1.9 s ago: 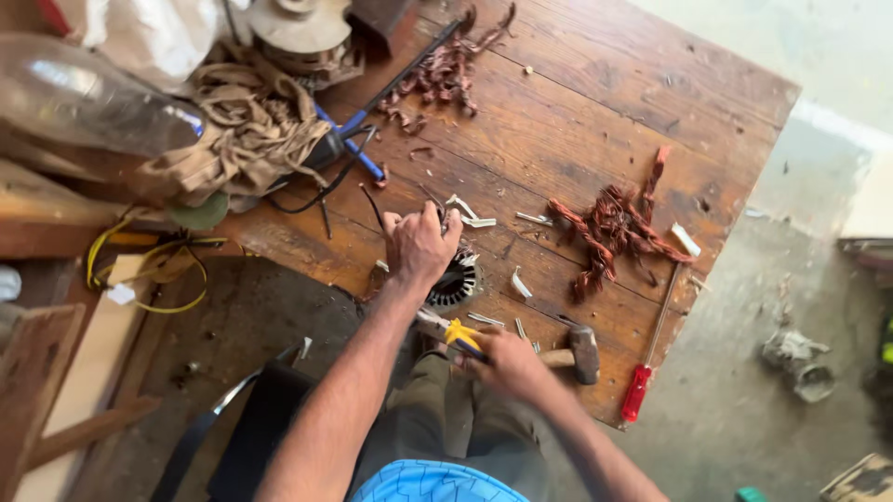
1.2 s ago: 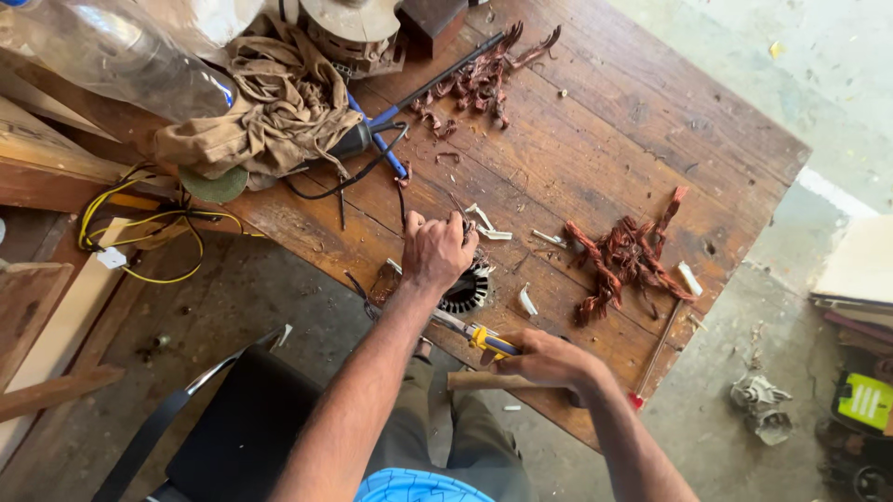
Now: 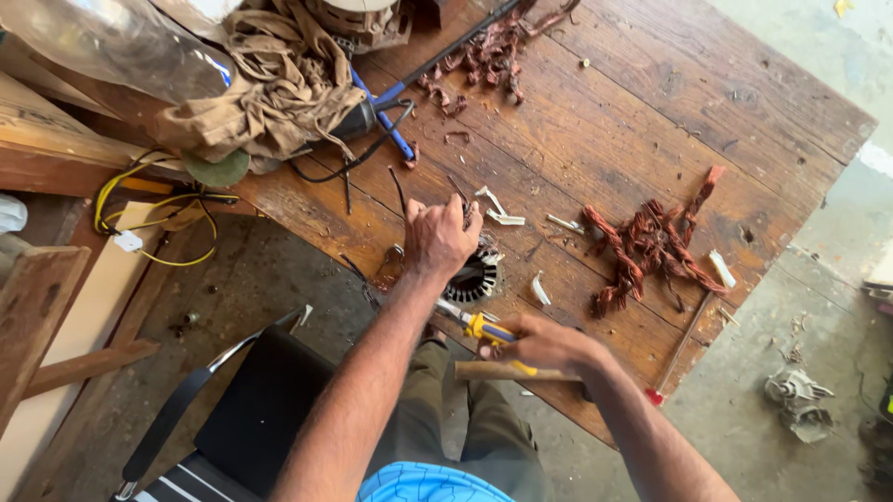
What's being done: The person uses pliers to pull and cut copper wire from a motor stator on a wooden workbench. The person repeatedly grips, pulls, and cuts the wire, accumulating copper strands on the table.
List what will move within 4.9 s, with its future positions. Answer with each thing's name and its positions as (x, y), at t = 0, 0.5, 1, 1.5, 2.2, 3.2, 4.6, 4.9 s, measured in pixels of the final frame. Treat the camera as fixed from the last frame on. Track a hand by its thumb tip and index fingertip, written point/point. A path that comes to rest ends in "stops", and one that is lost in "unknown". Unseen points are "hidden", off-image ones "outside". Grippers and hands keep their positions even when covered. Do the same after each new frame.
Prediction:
yellow-handled pliers: (477, 326) (480, 312) (486, 301) (474, 360) (479, 390) (501, 360) (492, 339) (491, 332)
slotted motor stator: (466, 272) (466, 267) (474, 251) (465, 289) stops
copper wire bundle with black leads: (449, 215) (449, 209) (453, 193) (382, 228) (419, 383) (407, 369) (410, 350) (410, 361)
left hand: (480, 204)/(461, 218) (475, 204)/(459, 212) (478, 177)/(466, 189) (421, 199)/(414, 206) (448, 373)/(428, 376) (446, 349)/(419, 356) (447, 345)/(425, 358) (447, 347)/(429, 359)
right hand: (486, 358)/(483, 350) (488, 332)/(511, 315) (501, 315)/(514, 278) (481, 397)/(504, 381) (481, 429)/(480, 414) (502, 408)/(504, 381) (501, 363)/(519, 345) (500, 350)/(514, 321)

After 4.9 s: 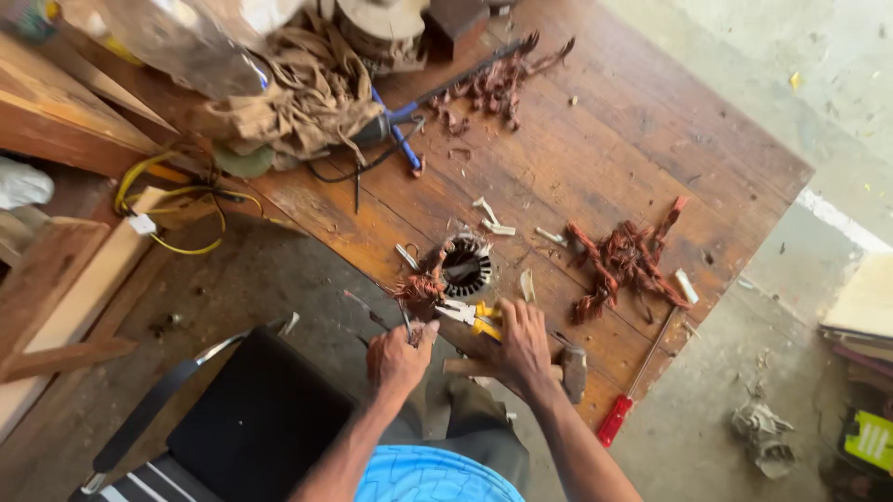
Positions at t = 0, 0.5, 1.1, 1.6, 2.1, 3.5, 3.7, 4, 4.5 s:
yellow-handled pliers: (477, 317) (560, 326) (521, 455) stops
copper wire bundle with black leads: (405, 336) (351, 437) outside outside (375, 441) (387, 448) (419, 456) (478, 486) (506, 494)
left hand: (439, 324)/(421, 337) (386, 401)/(377, 437) (500, 473)/outside (538, 492)/outside (357, 355)/(347, 409) (435, 437)/(419, 456) (490, 480)/(459, 487) outside/(498, 469) (484, 432)/(508, 455)
right hand: (485, 332)/(498, 306) (556, 346)/(562, 342) (552, 490)/(607, 433) (539, 422)/(616, 334) (576, 415)/(569, 395) (679, 432)/(693, 388) (613, 483)/(663, 447) outside/(559, 475) outside/(552, 479)

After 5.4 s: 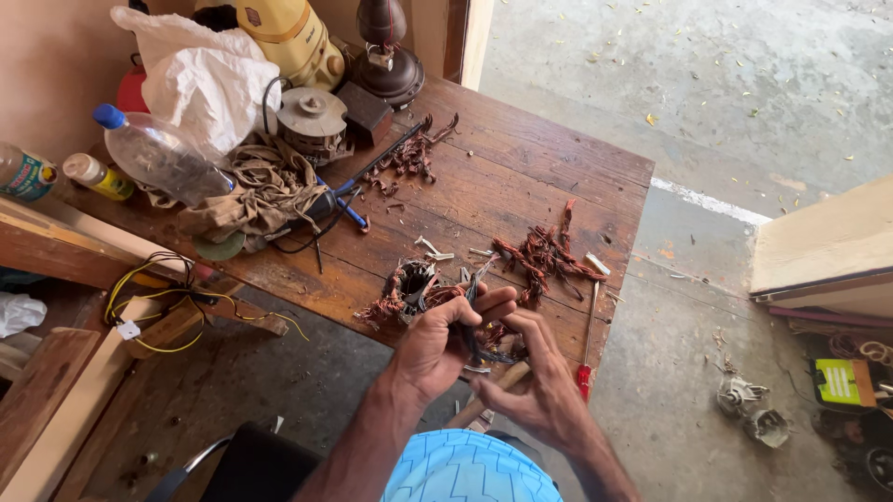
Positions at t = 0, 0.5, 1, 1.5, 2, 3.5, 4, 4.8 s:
copper wire bundle with black leads: (480, 332) (486, 331) (478, 316) (458, 304) (460, 303) (485, 302) (542, 290) (500, 331)
left hand: (476, 316)/(492, 291) (481, 332)/(505, 285) (460, 300)/(472, 262) (423, 240)/(444, 250) (419, 238)/(427, 245) (477, 244)/(480, 258) (491, 307)/(464, 245) (505, 356)/(499, 352)
right hand: (477, 382)/(502, 321) (474, 367)/(502, 329) (471, 344)/(488, 322) (477, 315)/(475, 301) (509, 304)/(529, 272) (481, 331)/(535, 268) (538, 295)/(541, 291) (526, 375)/(525, 345)

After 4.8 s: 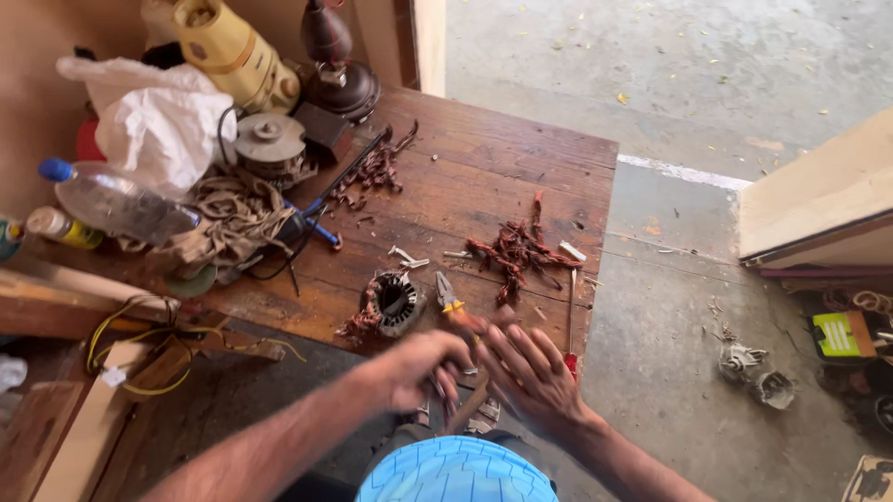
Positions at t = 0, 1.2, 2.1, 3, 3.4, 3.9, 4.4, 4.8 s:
slotted motor stator: (393, 300) (393, 300) hidden (384, 299) (375, 301) (372, 299) (357, 307) (349, 301)
copper wire bundle with black leads: (472, 332) (487, 334) (542, 250) (532, 208) stops
left hand: (469, 358)/(463, 355) (482, 362)/(474, 366) (477, 236)/(474, 203) (363, 322)/(355, 329) (354, 333)/(342, 329) (349, 335)/(341, 315) (368, 343)/(363, 333) (362, 344)/(378, 322)
right hand: (488, 374)/(481, 345) (506, 348)/(504, 309) (542, 279)/(565, 252) (420, 354)/(428, 346) (385, 366)/(385, 363) (396, 339)/(387, 346) (401, 310)/(390, 321) (438, 356)/(453, 342)

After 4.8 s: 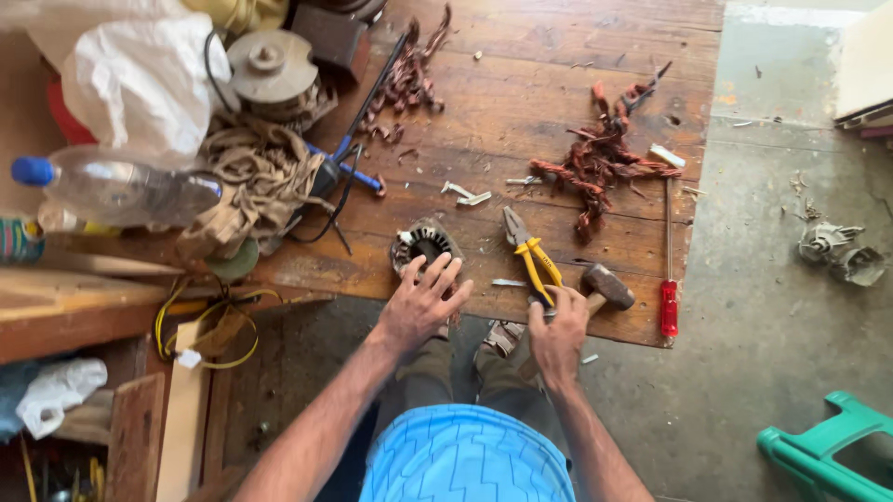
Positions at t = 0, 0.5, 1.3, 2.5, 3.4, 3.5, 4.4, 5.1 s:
yellow-handled pliers: (530, 254) (525, 251) (525, 264) (520, 275) (532, 259) (534, 270) (508, 306) (493, 318)
slotted motor stator: (424, 255) (433, 251) (422, 249) (427, 251) (436, 246) (437, 246) (464, 247) (462, 246)
left hand: (452, 304)/(468, 280) (458, 269)/(448, 271) (464, 294)/(452, 250) (433, 217)/(412, 206) (416, 224)/(411, 228) (418, 221)/(416, 228) (460, 210)/(454, 212) (456, 208)/(451, 210)
right hand: (536, 304)/(549, 286) (519, 294)/(540, 270) (518, 293)/(536, 285) (461, 321)/(463, 319) (529, 278)/(540, 286) (529, 297)/(537, 300) (537, 326)/(514, 322) (516, 338)/(499, 332)

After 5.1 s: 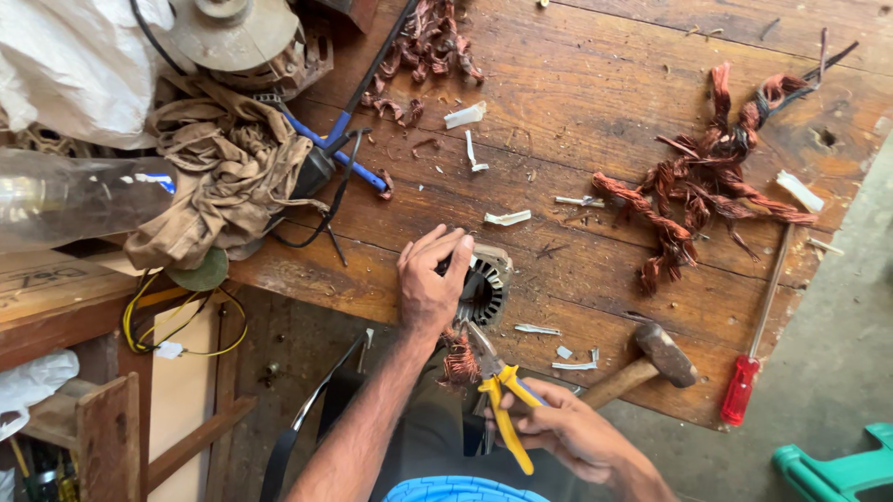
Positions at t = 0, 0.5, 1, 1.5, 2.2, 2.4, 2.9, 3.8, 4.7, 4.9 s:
yellow-handled pliers: (502, 383) (472, 393) (465, 387) (455, 373) (451, 350) (459, 403) (468, 381) (489, 433) (466, 381) (497, 422)
slotted motor stator: (474, 289) (473, 285) (472, 287) (471, 287) (460, 273) (472, 326) (481, 339) stops
left hand: (471, 243)/(466, 236) (469, 244)/(463, 235) (462, 243)/(453, 237) (480, 251)/(459, 240) (454, 237)/(436, 233) (471, 289)/(450, 280) (475, 303)/(453, 295) (480, 305)/(460, 296) stops
right hand: (526, 421)/(506, 404) (478, 430)/(442, 407) (464, 422)/(441, 397) (441, 394)/(441, 407) (441, 356)/(445, 338) (451, 411)/(461, 381) (445, 391)/(461, 372) (490, 464)/(466, 452) (450, 395)/(457, 379) (486, 444)/(494, 410)

